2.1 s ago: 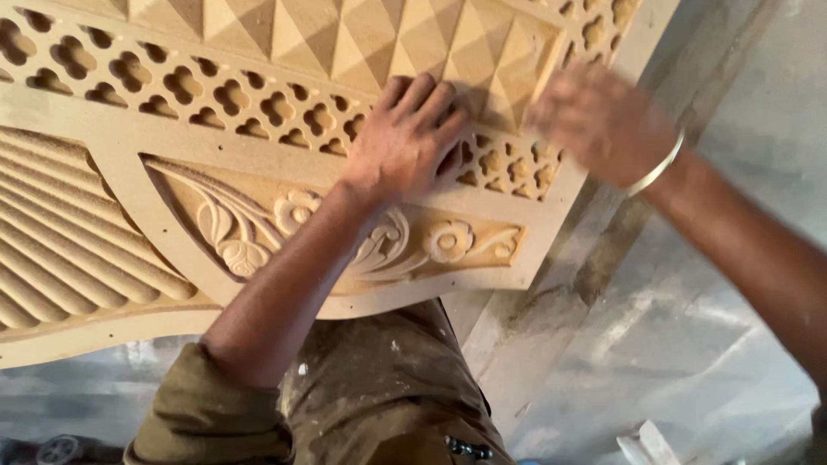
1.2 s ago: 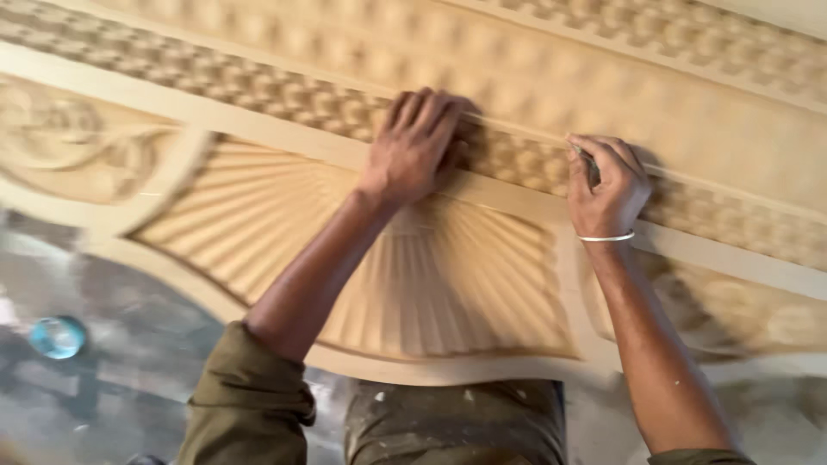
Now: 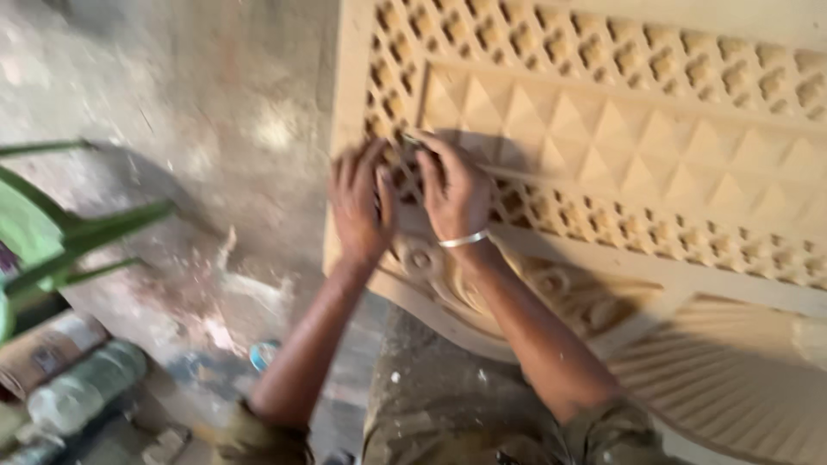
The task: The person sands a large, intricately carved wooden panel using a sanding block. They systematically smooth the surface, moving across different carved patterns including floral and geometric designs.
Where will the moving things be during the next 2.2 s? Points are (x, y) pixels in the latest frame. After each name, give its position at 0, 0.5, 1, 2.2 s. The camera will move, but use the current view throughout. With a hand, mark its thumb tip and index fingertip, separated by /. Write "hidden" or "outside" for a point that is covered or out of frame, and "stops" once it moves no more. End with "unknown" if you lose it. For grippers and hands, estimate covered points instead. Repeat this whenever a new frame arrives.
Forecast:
small folded green-backed sandpaper piece: (410, 139) (409, 142) (419, 91) (507, 232)
left hand: (385, 167)/(382, 137) (394, 167)/(392, 154) (402, 113)/(406, 105) (442, 255)/(423, 200)
right hand: (418, 157)/(418, 137) (476, 147)/(466, 124) (476, 137)/(465, 118) (508, 236)/(506, 221)

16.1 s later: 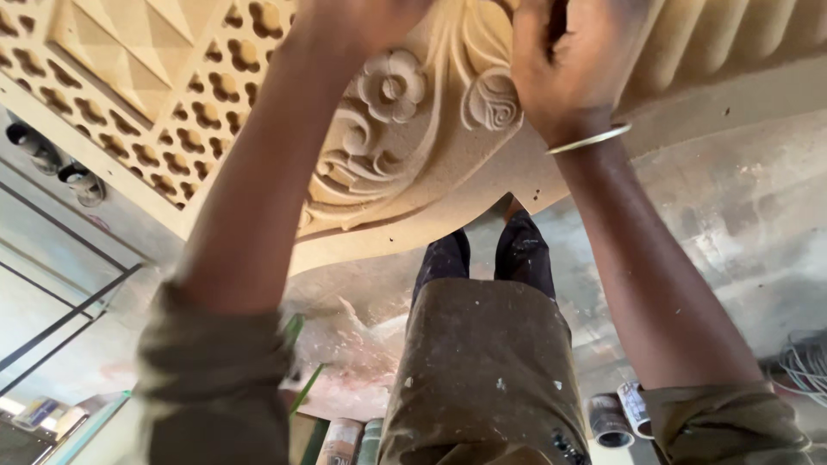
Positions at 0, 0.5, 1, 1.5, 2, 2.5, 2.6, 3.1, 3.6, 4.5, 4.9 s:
small folded green-backed sandpaper piece: hidden (343, 39) (238, 195) (325, 204) (308, 226) (334, 193) (316, 192) (372, 189) (478, 152) (505, 129) (499, 120)

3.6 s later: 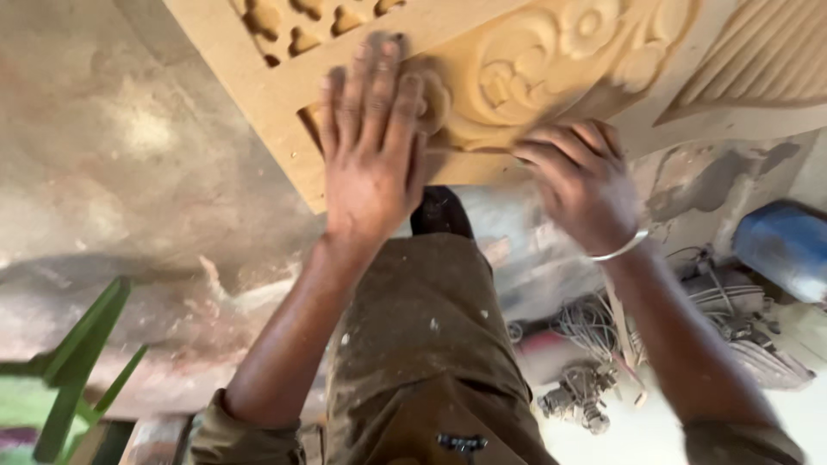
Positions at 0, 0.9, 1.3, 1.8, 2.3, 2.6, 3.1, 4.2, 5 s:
small folded green-backed sandpaper piece: (522, 156) (563, 141) (561, 132) (476, 194) (576, 146) (465, 162) (527, 145) (587, 90) (586, 93)
left hand: (435, 126)/(418, 69) (438, 102)/(449, 51) (428, 93)/(441, 50) (430, 91)/(440, 54) (419, 90)/(428, 55) (407, 96)/(424, 49) (394, 92)/(411, 46) (498, 85)/(473, 24) (497, 78)/(475, 22)
right hand: (552, 184)/(534, 175) (528, 157)/(531, 150) (555, 144)/(540, 139) (519, 195)/(502, 176) (562, 163)/(552, 141) (497, 162)/(490, 144) (512, 152)/(502, 145) (602, 100)/(575, 102) (601, 90)/(577, 88)

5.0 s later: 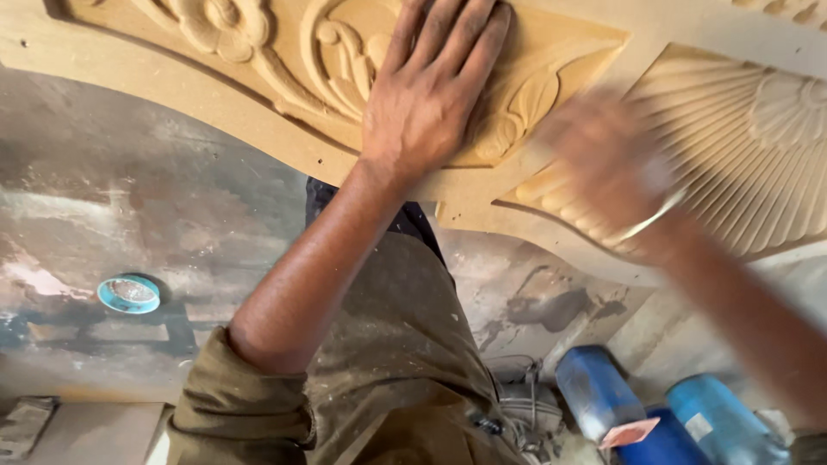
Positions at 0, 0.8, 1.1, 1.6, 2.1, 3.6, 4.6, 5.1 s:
small folded green-backed sandpaper piece: (539, 146) (498, 183) (497, 180) (553, 127) (577, 112) (409, 178) outside (110, 44)
left hand: (483, 78)/(495, 7) (477, 70)/(489, 0) (475, 66)/outside (474, 68)/outside (480, 71)/outside (293, 179)/(280, 146) outside outside
right hand: (553, 150)/(534, 137) (544, 139)/(523, 133) (544, 152)/(517, 139) (559, 153)/(541, 141) (572, 120)/(560, 111) (408, 180)/(407, 156) (83, 17)/(95, 12) (88, 26)/(93, 6)

